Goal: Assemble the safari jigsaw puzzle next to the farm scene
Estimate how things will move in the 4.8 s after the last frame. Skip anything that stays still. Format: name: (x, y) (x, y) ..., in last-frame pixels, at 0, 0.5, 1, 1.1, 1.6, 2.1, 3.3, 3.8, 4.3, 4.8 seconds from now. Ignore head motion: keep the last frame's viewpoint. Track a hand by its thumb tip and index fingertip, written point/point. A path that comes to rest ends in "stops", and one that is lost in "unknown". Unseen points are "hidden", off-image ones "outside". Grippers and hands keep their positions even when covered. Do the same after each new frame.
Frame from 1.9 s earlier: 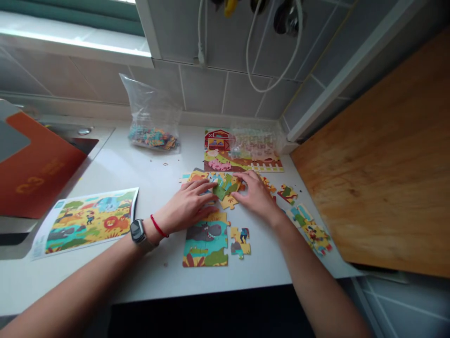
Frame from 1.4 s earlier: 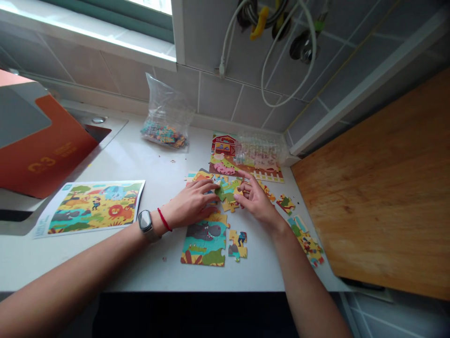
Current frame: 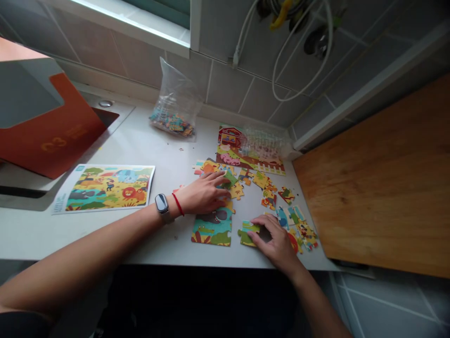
green crocodile puzzle piece: (248, 234) (242, 238) stops
puzzle piece with zookeeper's legs: (273, 221) (273, 221) (273, 221) (273, 221) (273, 221) (273, 221) (272, 223) (267, 225) (253, 213) (250, 213)
left hand: (224, 202)/(230, 198) (224, 202)/(231, 198) (229, 209)/(234, 200) (230, 227)/(241, 206) (231, 238)/(246, 205) (229, 223)/(243, 204) (229, 226)/(239, 205) (230, 226)/(238, 208) (229, 227)/(239, 202) (229, 226)/(246, 203)
right hand: (251, 231)/(252, 225) (243, 225)/(243, 228) (238, 242)/(237, 228) (236, 251)/(235, 233) (239, 245)/(236, 235) (240, 246)/(234, 235) (280, 228)/(276, 214) (270, 228)/(264, 210) (253, 202)/(254, 199) (250, 200)/(255, 201)

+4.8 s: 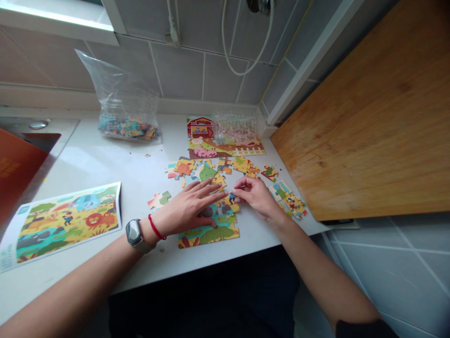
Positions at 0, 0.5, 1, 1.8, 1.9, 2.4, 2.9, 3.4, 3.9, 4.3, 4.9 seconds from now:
left hand: (215, 222)/(227, 194) (210, 234)/(221, 216) (210, 235)/(223, 212) (212, 238)/(223, 214) (212, 240)/(223, 214) (213, 217)/(221, 213) unknown
right hand: (229, 190)/(236, 189) (231, 193)/(237, 194) (231, 213)/(225, 203) (230, 213)/(225, 203) (230, 213)/(224, 204) (243, 207)/(228, 205) (264, 195)/(255, 196) (306, 209)/(300, 203) (283, 215)/(290, 196) (289, 217)/(311, 203) (291, 205)/(295, 191)

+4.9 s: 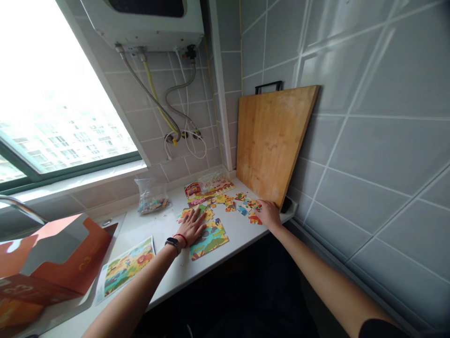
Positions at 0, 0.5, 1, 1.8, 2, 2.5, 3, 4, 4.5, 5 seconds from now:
puzzle piece with zookeeper's head: hidden hidden hidden hidden hidden hidden hidden (217, 201) (216, 200) (214, 211)
left hand: (204, 224)/(205, 213) (198, 222)/(201, 214) (198, 223)/(202, 216) (202, 228)/(209, 223) (207, 231)/(214, 222) (205, 219)/(209, 208) (208, 219)/(206, 201) (206, 213)/(208, 208) (208, 215)/(209, 205) (197, 211)/(201, 202)
right hand: (256, 209)/(256, 201) (252, 209)/(250, 197) (221, 217)/(209, 208) (224, 190)/(220, 199) (227, 187)/(224, 197) (214, 213)/(209, 208) (212, 212)/(208, 204) (221, 201)/(218, 195) (220, 201)/(217, 196) (218, 211)/(214, 205)

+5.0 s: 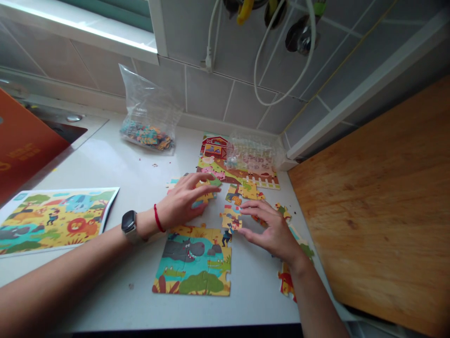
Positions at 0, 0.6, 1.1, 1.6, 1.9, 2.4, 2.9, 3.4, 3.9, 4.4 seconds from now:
left hand: (204, 199)/(218, 190) (211, 229)/(217, 229) (209, 236)/(217, 235) (209, 237)/(220, 232) (210, 236)/(220, 232) (212, 226)/(218, 226) (211, 222)/(218, 221) (207, 210)/(220, 207) (200, 204)/(211, 181) (190, 210)/(206, 188)
right hand: (239, 229)/(238, 214) (231, 227)/(227, 215) (230, 227)/(224, 221) (231, 224)/(224, 221) (231, 227)/(223, 226) (240, 220)/(226, 221) (240, 220)/(227, 220) (241, 219)/(229, 221) stops

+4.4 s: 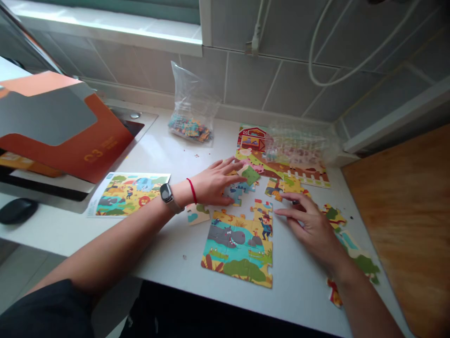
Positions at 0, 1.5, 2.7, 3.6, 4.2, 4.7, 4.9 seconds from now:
yellow puzzle piece: hidden (228, 173) (221, 163) stops
left hand: (229, 200)/(245, 180) (231, 185)/(239, 166) (232, 207)/(239, 195) (216, 171)/(222, 171) (212, 160)/(212, 160) (212, 165)/(211, 152) (223, 176)/(227, 152)
right hand: (286, 212)/(272, 214) (302, 201)/(297, 193) (303, 212)/(308, 197) (339, 192)/(344, 182) (330, 193)/(331, 184) (325, 193)/(324, 186) (324, 193)/(322, 186)

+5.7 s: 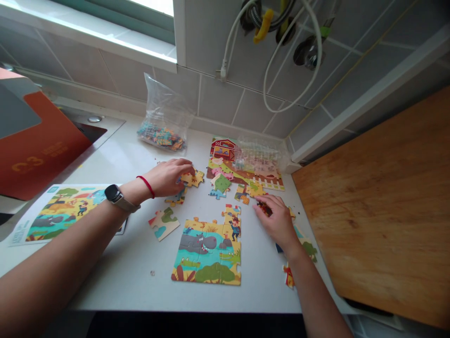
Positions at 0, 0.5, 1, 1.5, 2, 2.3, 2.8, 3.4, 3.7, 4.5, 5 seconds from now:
puzzle piece with signpost and leopard: (243, 193) (241, 196) (244, 201) (235, 202) (202, 213) (199, 212) (201, 213) (201, 213) (201, 212) (197, 216) (197, 213)
left hand: (180, 182)/(193, 176) (192, 180)/(199, 177) (196, 180)/(201, 178) (206, 194)/(213, 186) (200, 202)/(208, 199) (200, 201)/(206, 198) (200, 207)/(206, 201) (197, 212)/(202, 209) (198, 213)/(202, 210) (195, 210)/(201, 209) (165, 160)/(168, 162)
right hand: (256, 204)/(254, 199) (244, 205)/(246, 203) (249, 210)/(250, 207) (241, 210)/(242, 197) (210, 216)/(204, 196) (206, 219)/(202, 210) (207, 223)/(205, 222) (206, 225)/(204, 223) (206, 219)/(202, 221) (241, 196)/(236, 196) (252, 193)/(251, 191)

